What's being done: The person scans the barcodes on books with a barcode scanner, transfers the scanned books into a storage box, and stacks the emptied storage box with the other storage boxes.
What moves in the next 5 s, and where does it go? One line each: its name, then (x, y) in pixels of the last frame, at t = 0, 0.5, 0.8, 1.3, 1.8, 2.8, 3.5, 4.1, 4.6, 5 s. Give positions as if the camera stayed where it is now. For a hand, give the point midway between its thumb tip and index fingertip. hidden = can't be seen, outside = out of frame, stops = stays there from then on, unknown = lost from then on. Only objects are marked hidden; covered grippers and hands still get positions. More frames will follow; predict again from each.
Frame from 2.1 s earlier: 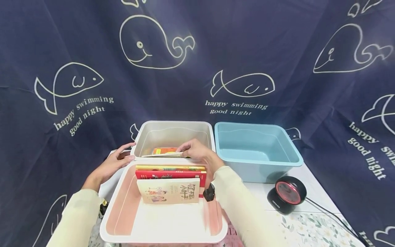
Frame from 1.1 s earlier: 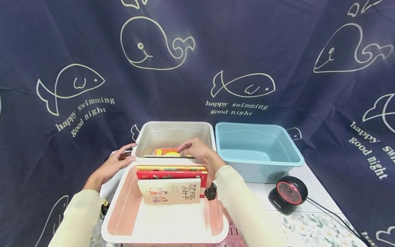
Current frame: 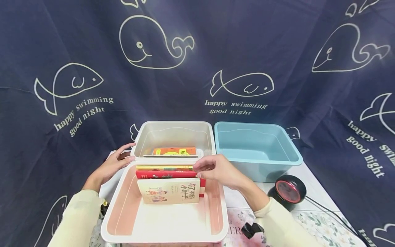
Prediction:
pale green illustrated book: (170, 191) (170, 191) (170, 191) (170, 192) (169, 191) (168, 192) (176, 173) (210, 154) (249, 161) (276, 181)
right hand: (199, 173) (197, 178) (193, 178) (186, 182) (183, 186) (183, 186) (197, 166) (233, 151) (274, 161) (301, 183)

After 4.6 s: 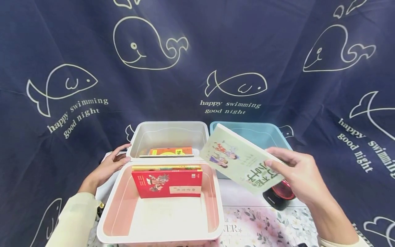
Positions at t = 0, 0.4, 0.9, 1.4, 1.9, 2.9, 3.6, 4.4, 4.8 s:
pale green illustrated book: (243, 158) (270, 178) (285, 211) (286, 212) (286, 212) (246, 131) (197, 117) (178, 133) (172, 140)
right hand: (267, 158) (294, 179) (304, 212) unknown

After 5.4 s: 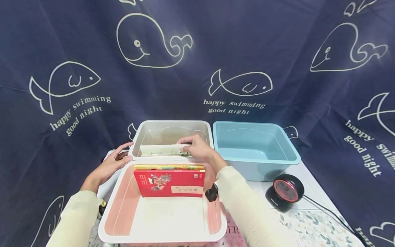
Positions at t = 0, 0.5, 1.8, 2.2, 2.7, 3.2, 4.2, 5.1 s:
right hand: (182, 149) (179, 155) (180, 154) (183, 147) (192, 142) (201, 163) (188, 178) (186, 179)

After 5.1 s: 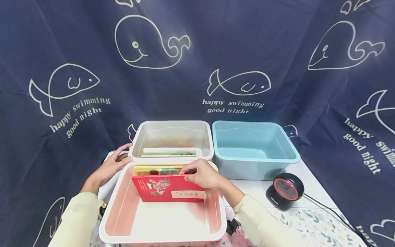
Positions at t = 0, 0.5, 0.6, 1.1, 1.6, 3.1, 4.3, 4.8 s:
red illustrated book: (170, 188) (166, 184) (166, 182) (173, 166) (191, 148) (275, 175) hidden hidden
right hand: (185, 178) (185, 172) (186, 171) (196, 155) (220, 138) (306, 173) unknown

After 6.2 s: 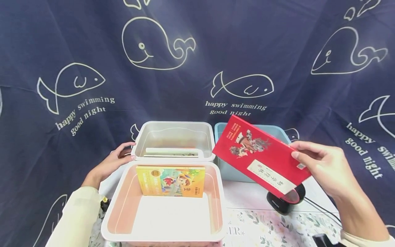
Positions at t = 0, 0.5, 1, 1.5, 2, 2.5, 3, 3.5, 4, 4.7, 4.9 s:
red illustrated book: (263, 156) (233, 129) (202, 118) (182, 120) (177, 134) (170, 145) (169, 151) stops
right hand: (295, 150) (263, 121) (226, 108) (202, 110) (193, 124) (185, 141) (185, 153) (186, 143) (198, 152) (199, 169) (196, 170)

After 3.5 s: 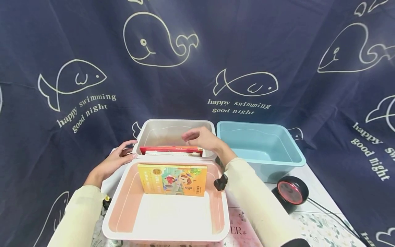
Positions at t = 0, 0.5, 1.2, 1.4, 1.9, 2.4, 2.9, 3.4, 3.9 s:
yellow illustrated book: (173, 180) (173, 180) (173, 180) (173, 180) (171, 182) (171, 183) (171, 183) (176, 166) (205, 147)
right hand: (188, 141) (200, 151) (201, 168) (198, 169) (188, 174) (187, 176) (190, 171) (201, 156) (238, 143)

